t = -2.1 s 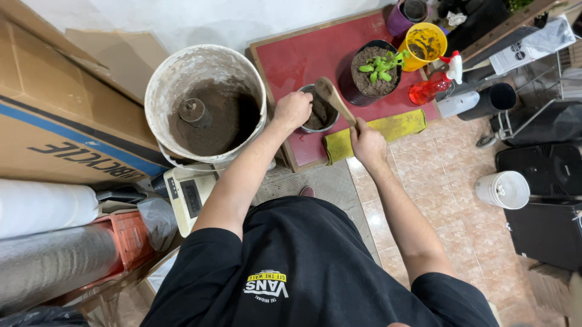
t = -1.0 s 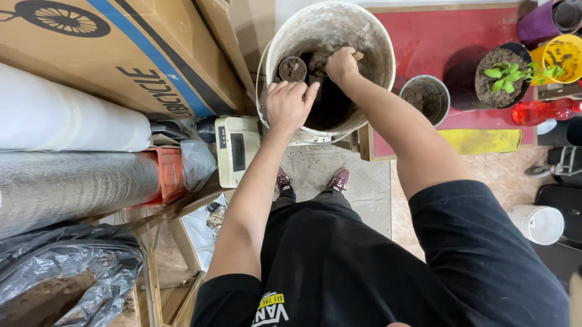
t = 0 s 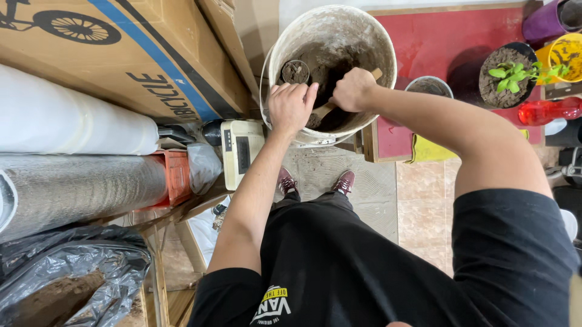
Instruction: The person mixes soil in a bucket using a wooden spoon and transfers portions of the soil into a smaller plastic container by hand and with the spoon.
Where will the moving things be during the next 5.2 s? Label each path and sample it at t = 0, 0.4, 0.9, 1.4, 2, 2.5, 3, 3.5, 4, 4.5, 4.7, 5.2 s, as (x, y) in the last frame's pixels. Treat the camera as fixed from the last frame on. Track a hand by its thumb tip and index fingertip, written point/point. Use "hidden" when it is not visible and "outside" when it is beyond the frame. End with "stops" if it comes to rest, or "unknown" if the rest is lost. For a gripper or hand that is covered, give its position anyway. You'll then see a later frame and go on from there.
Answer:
wooden spoon: (342, 98) (370, 97) (437, 97) (495, 115) (471, 117) (470, 118) (479, 114) (441, 72) (368, 63) (347, 59) (354, 71) (340, 82)
left hand: (318, 85)/(303, 101) (316, 89)/(306, 97) (341, 92)/(325, 91) (435, 100)/(431, 92) (429, 117)/(431, 92) (430, 114)/(421, 100) (430, 104)/(428, 88) (361, 77)/(349, 71) (319, 90)/(309, 99) (314, 88)/(307, 97) stops
right hand: (335, 100)/(350, 102) (363, 99)/(380, 99) (434, 92)/(448, 103) (499, 114)/(505, 122) (472, 118)/(482, 125) (474, 118)/(481, 125) (483, 116)/(492, 126) (450, 74)/(465, 85) (376, 61)/(374, 62) (351, 59)/(352, 58) (361, 78)/(363, 80) (346, 74)/(355, 81)

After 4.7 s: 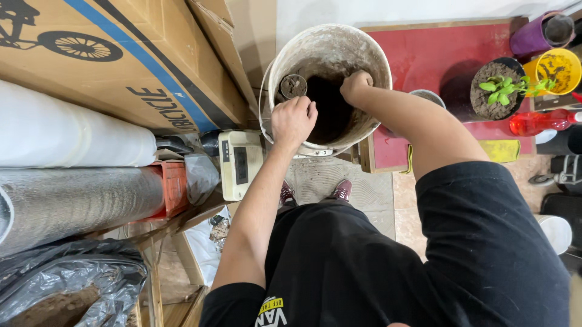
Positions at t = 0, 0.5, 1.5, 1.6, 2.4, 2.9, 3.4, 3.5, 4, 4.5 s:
wooden spoon: (351, 85) (338, 96) (331, 93) (334, 78) (338, 96) (342, 103) (359, 98) (365, 98) (389, 93) (454, 88)
left hand: (313, 103)/(306, 110) (312, 101)/(305, 110) (308, 103)/(302, 112) (307, 103)/(303, 113) (310, 103)/(304, 113) (312, 98)/(309, 103) (314, 99)/(311, 98) (316, 100)/(311, 98) (337, 117)/(319, 94) (397, 113)/(378, 76)
right hand: (358, 91)/(361, 93) (344, 89)/(352, 95) (332, 94)/(337, 89) (333, 82)/(336, 86) (326, 105)/(333, 102) (319, 117)/(335, 112) (338, 112)/(354, 106) (342, 110)/(361, 105) (364, 104)/(384, 101) (427, 98)/(446, 99)

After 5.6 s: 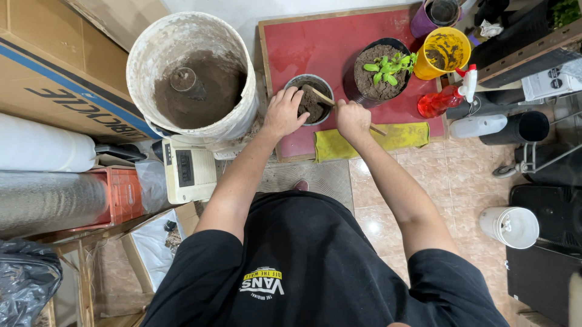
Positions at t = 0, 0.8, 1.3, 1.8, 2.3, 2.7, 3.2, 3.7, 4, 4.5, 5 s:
left hand: (308, 114)/(302, 91) (310, 116)/(308, 96) (306, 109)/(300, 89) (309, 110)/(307, 87) (314, 109)/(310, 86) (313, 112)/(311, 88) (313, 116)/(312, 93) (297, 104)/(295, 103) (296, 108)/(293, 102) (299, 115)/(294, 107) (299, 114)/(295, 105)
right hand: (337, 108)/(342, 109) (334, 109)/(341, 111) (336, 108)/(344, 111) (337, 109)/(344, 115) (338, 109)/(344, 115) (337, 110)/(344, 114) (336, 111)/(343, 114) (342, 112)/(342, 102) (333, 102)/(333, 98) (325, 101)/(332, 102) (318, 101)/(322, 102)

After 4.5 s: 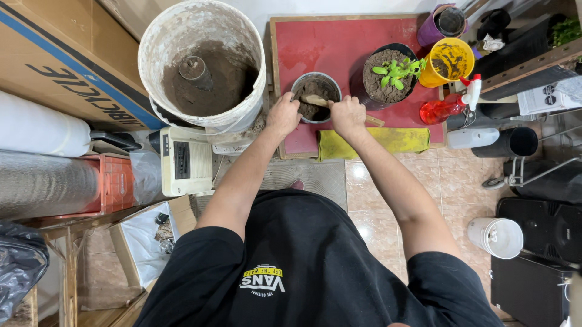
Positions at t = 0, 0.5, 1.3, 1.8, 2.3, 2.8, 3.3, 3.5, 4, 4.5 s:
wooden spoon: (340, 108) (337, 106) (344, 103) (344, 104) (343, 103) (338, 90) (332, 92) (335, 92) (346, 94) (321, 78)
left hand: (301, 115)/(297, 108) (301, 115)/(298, 105) (301, 115)/(297, 106) (300, 115)/(296, 106) (300, 116)/(296, 107) (301, 116)/(296, 107) (303, 114)/(298, 106) (303, 115)/(298, 106) (303, 117)/(299, 108) (293, 91)/(284, 91)
right hand: (329, 103)/(335, 105) (322, 103)/(326, 104) (333, 97)/(342, 102) (332, 98)/(343, 102) (334, 102)/(338, 106) (333, 89)/(332, 93) (324, 91)/(325, 93) (328, 90)/(329, 93) (344, 91)/(348, 97) (319, 76)/(319, 84)

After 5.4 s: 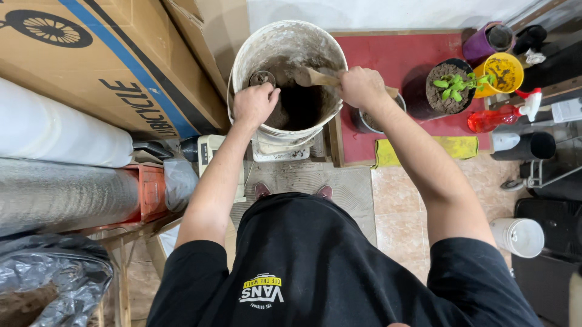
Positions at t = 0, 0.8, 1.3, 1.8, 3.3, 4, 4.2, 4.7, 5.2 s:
wooden spoon: (346, 84) (312, 82) (308, 97) (303, 98) (345, 90) (429, 97) (428, 106) (416, 118) (422, 114)
left hand: (279, 92)/(269, 97) (271, 87)/(262, 96) (269, 86)/(260, 96) (266, 81)/(266, 82) (277, 86)/(264, 95) (302, 92)/(287, 94) (330, 98)/(312, 98) (376, 107)/(371, 99) (366, 109)/(364, 97)
right hand: (339, 87)/(346, 85) (317, 87)/(319, 90) (303, 99)/(309, 102) (289, 103)/(305, 105) (332, 89)/(350, 100) (418, 94)/(431, 108) (419, 99)/(428, 112) (414, 118)/(417, 121) (422, 120)/(423, 117)

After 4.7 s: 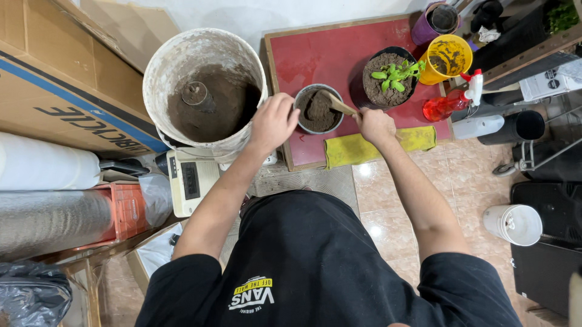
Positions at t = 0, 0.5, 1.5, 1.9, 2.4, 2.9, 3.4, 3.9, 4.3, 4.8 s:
wooden spoon: (356, 114) (360, 111) (356, 121) (353, 120) (352, 122) (347, 116) (277, 114) (269, 120) (270, 123) (262, 109)
left hand: (301, 109)/(295, 101) (307, 110)/(303, 98) (304, 124)/(300, 112) (305, 123)/(300, 112) (305, 124)/(300, 113) (304, 103)/(299, 95) (234, 93)/(226, 75) (235, 96)/(233, 91) (228, 100)/(222, 98) (206, 110)/(206, 110)
right hand: (353, 115)/(359, 117) (360, 116)/(363, 113) (353, 120)/(351, 119) (352, 119)/(349, 117) (356, 128)/(353, 119) (346, 120)/(345, 110) (278, 118)/(276, 107) (271, 127)/(273, 115) (271, 131)/(274, 118) (263, 114)/(266, 107)

